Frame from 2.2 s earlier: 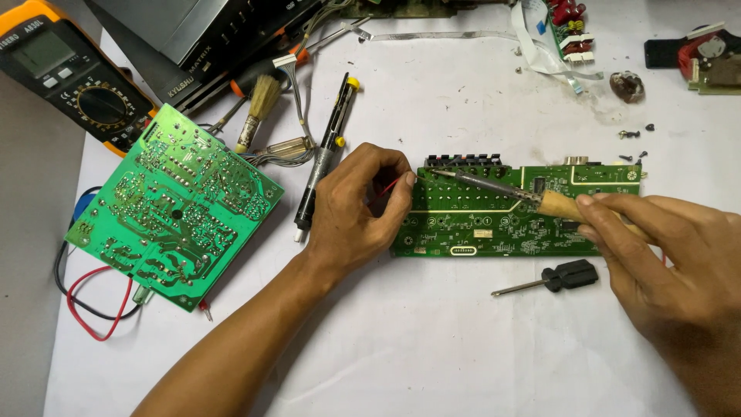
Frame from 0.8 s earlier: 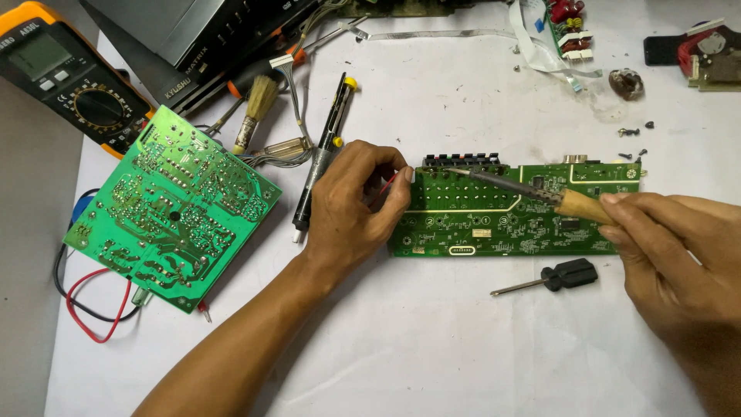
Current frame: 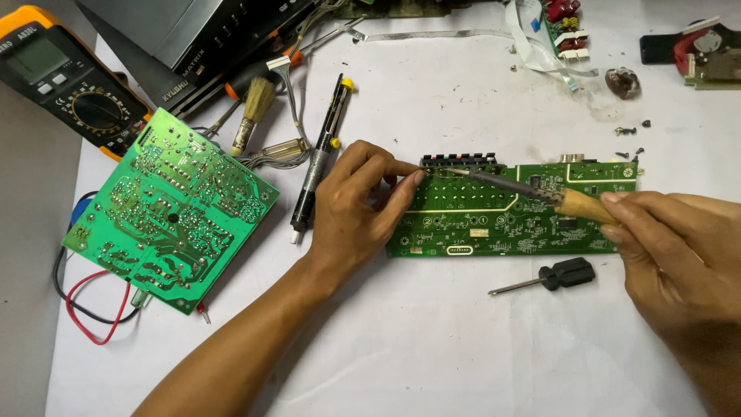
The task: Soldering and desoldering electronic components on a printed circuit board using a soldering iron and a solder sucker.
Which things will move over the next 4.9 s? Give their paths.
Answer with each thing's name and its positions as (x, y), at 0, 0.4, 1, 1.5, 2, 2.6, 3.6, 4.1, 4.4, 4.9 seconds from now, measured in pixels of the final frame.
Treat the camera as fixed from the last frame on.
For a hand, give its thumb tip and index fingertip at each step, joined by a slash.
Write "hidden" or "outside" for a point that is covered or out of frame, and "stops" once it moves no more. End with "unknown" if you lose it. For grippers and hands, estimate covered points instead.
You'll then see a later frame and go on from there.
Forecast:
soldering iron with wooden handle: (562, 202) (552, 204) (543, 206) (537, 205) stops
left hand: (417, 171)/(412, 177) (416, 174)/(414, 175) (408, 178)/(418, 181) (416, 183)/(415, 176) (415, 186)/(418, 175) (406, 184)/(416, 178) (412, 184)/(418, 175) stops
right hand: (608, 217)/(611, 194) (600, 218)/(599, 194) (585, 223)/(590, 201) (578, 218)/(580, 201) stops

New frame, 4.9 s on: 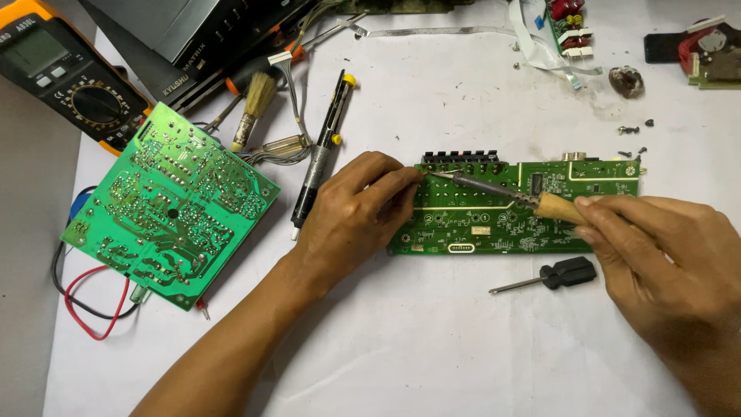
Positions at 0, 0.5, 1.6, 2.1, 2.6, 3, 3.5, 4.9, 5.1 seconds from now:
soldering iron with wooden handle: (538, 204) (539, 205) (538, 204) (539, 204) (539, 204) (538, 204) (558, 199) (563, 200) (557, 203)
thin red wire: hidden hidden hidden hidden hidden hidden (405, 156) (435, 172) (435, 172)
left hand: (413, 182)/(420, 172) (412, 182)/(419, 172) (412, 182)/(419, 172) (412, 181)/(419, 173) (413, 180)/(420, 169) (412, 175)/(417, 165) (399, 159)/(400, 153) (429, 173)/(427, 172) (428, 174)/(426, 173)
right hand: (579, 217)/(586, 200) (581, 217)/(584, 203) (579, 216)/(583, 199) (580, 215)/(583, 201) (579, 217)/(585, 201) (579, 217)/(584, 201) (605, 217)/(609, 195) (611, 219)/(611, 200) (603, 219)/(604, 202)

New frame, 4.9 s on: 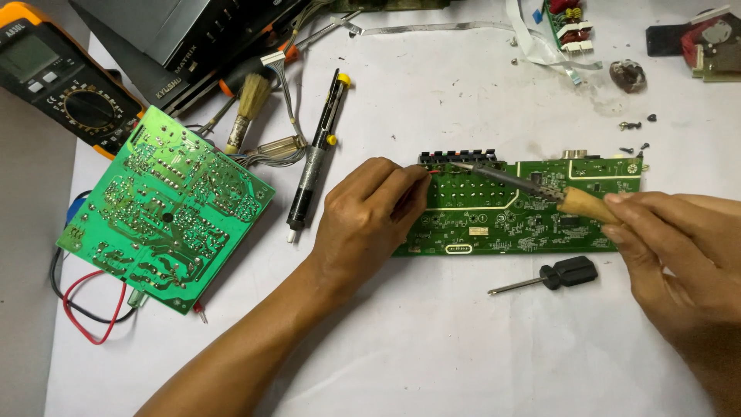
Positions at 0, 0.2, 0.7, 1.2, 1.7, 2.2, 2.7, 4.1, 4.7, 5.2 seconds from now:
right hand: (611, 219)/(611, 199) (603, 219)/(604, 201) (599, 220)/(601, 207) (600, 211)/(596, 204) (607, 218)/(604, 205) (594, 214)/(597, 203) (596, 219)/(596, 202) stops

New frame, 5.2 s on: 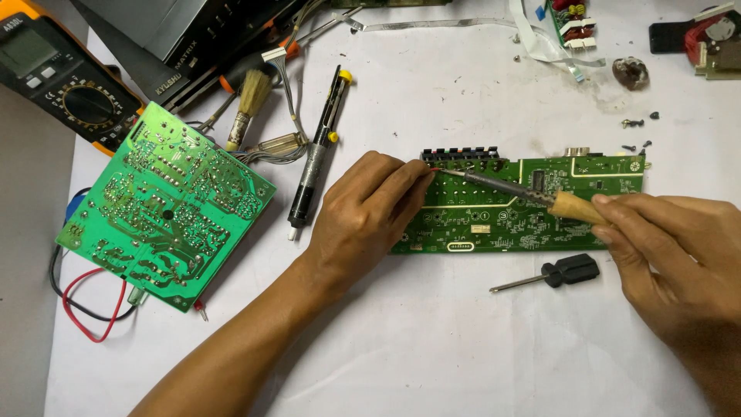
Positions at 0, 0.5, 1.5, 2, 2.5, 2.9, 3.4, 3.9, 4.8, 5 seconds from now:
left hand: (429, 176)/(425, 168) (423, 168)/(419, 166) (427, 169)/(423, 168) (426, 166)/(422, 168) (425, 165)/(420, 167) (426, 167)/(422, 165) (426, 166)/(422, 167) (424, 167)/(420, 166) (419, 163)/(415, 166) (419, 164)/(415, 165)

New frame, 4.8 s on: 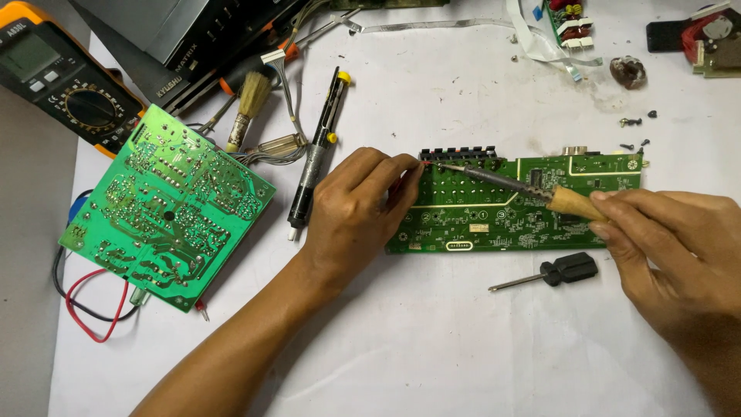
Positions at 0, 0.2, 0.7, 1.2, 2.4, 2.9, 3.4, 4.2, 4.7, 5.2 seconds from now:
soldering iron with wooden handle: (551, 198) (552, 198) (552, 199) (574, 195) hidden hidden (672, 149) (640, 158) (633, 160) (625, 163)
black and yellow solder sucker: (317, 153) (317, 153) (317, 153) (317, 153) (317, 153) (317, 153) (347, 98) (232, 42) (256, 75) (273, 71)
thin red wire: (423, 163) (422, 163) (418, 160) (415, 151) (376, 171) stops
left hand: (417, 163)/(413, 166) (417, 164)/(413, 165) (414, 161)/(410, 164) (408, 152)/(404, 152) (291, 88)/(284, 94) (229, 309)/(227, 296) (363, 116)/(334, 105) unknown
right hand: (597, 214)/(600, 198) (596, 217)/(599, 194) (597, 215)/(601, 195) (619, 218)/(626, 196) unknown

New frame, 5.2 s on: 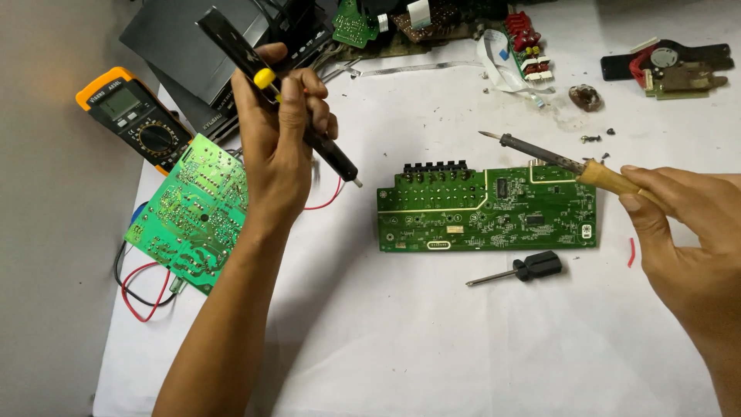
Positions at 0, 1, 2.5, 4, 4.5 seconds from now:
soldering iron with wooden handle: (584, 170) (569, 181) (539, 196) (536, 199) (522, 206)
black and yellow solder sucker: (284, 102) (273, 109) (309, 119) (295, 112) (356, 128)
left hand: (288, 81)/(286, 54) (261, 109)/(303, 135) (287, 101)/(327, 141) (285, 106)/(320, 127) (369, 117)/(350, 118)
right hand: (630, 188)/(631, 170) (614, 198)/(614, 179) (584, 211)/(583, 192) (580, 213)/(580, 193) (561, 223)/(564, 204)

